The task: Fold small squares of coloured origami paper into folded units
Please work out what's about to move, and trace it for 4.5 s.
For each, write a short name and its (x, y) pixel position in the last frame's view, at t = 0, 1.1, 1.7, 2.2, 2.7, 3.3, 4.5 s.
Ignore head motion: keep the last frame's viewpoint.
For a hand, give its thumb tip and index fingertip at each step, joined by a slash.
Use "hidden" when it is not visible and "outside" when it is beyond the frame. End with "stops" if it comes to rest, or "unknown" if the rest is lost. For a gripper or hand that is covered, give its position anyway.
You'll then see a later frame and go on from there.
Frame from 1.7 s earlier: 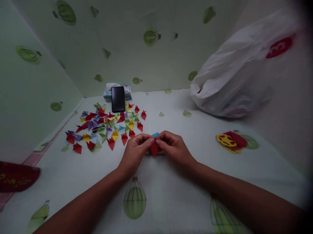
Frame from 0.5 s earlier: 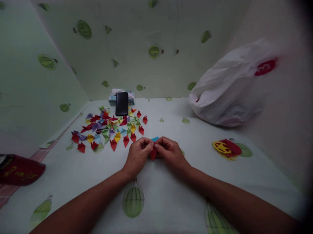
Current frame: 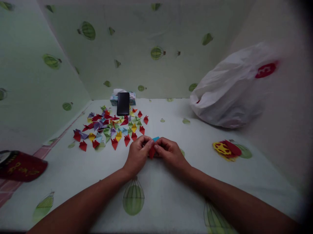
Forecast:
red origami paper piece: (153, 150) (156, 147) (157, 145) (157, 145) (157, 145) (156, 148) (158, 147)
left hand: (154, 141)/(153, 145) (158, 143)/(155, 142) (157, 144)/(155, 144) (157, 143)/(154, 144) (157, 143)/(153, 143) (158, 143)/(152, 141) (159, 145)/(157, 148)
right hand: (154, 146)/(155, 149) (157, 140)/(158, 145) (157, 141)/(157, 143) (157, 141)/(158, 145) (159, 139)/(159, 145) (158, 141)/(159, 145) (160, 141)/(162, 146)

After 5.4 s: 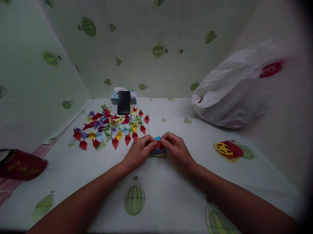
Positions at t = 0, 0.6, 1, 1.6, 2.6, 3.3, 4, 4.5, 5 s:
left hand: (158, 143)/(156, 149) (158, 141)/(154, 146) (157, 142)/(153, 138) (156, 140)/(152, 141) (158, 143)/(157, 147) (163, 144)/(161, 148) (161, 143)/(161, 145) (161, 143)/(159, 146) (161, 143)/(157, 145)

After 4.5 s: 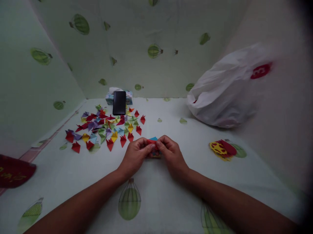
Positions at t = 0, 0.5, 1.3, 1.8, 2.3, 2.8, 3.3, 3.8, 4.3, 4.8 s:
left hand: (157, 144)/(155, 147) (157, 144)/(153, 146) (151, 137)/(154, 146) (151, 139)/(149, 146) (155, 142)/(152, 146) (152, 140)/(150, 144) (154, 143)/(149, 147) (153, 141)/(151, 146) (153, 140)/(152, 145) (151, 138)/(151, 146)
right hand: (155, 142)/(158, 148) (154, 142)/(157, 150) (155, 142)/(159, 149) (152, 142)/(154, 150) (153, 142)/(155, 152) (152, 144)/(153, 153) (151, 143)/(153, 149) (153, 141)/(155, 147) (154, 142)/(155, 145) (153, 142)/(154, 144)

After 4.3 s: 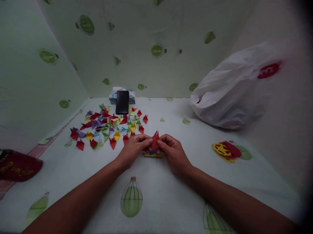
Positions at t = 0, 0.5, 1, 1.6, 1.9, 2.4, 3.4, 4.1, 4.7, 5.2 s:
red origami paper piece: (155, 141) (154, 141) (155, 143) (156, 143) (154, 144) (155, 144) (155, 144) stops
left hand: (155, 140)/(154, 144) (153, 138)/(153, 145) (155, 140)/(154, 146) (154, 139)/(155, 145) (154, 142)/(153, 145) (155, 141)/(152, 139) (155, 142)/(151, 145) (156, 143)/(154, 142) (155, 148)/(153, 150) (155, 146)/(152, 148)
right hand: (156, 141)/(158, 144) (155, 141)/(156, 144) (155, 142)/(156, 145) (156, 140)/(157, 144) (154, 143)/(155, 146) (155, 142)/(156, 146) (155, 142)/(156, 146) (155, 142)/(156, 146) (157, 139)/(159, 145) (161, 134)/(158, 144)

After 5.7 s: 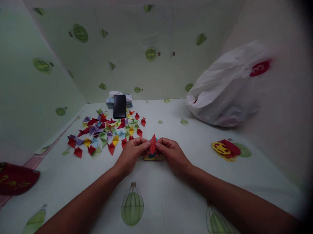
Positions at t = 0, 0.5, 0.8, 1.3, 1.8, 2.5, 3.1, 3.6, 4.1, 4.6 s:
right hand: (154, 143)/(155, 150) (152, 147)/(154, 150) (152, 148)/(154, 150) (152, 149)/(153, 151) (150, 151)/(154, 154) (154, 143)/(154, 149) (153, 145)/(157, 149) stops

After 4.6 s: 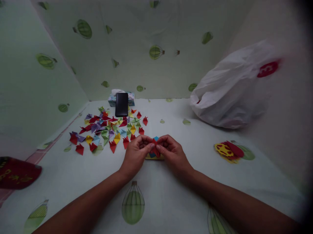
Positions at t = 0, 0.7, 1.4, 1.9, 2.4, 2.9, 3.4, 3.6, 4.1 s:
left hand: (156, 143)/(153, 142) (157, 146)/(155, 145) (156, 143)/(155, 146) (157, 144)/(157, 145) (157, 144)/(154, 147) (156, 145)/(155, 148) (156, 146)/(155, 149) (156, 145)/(154, 150) (155, 144)/(151, 139)

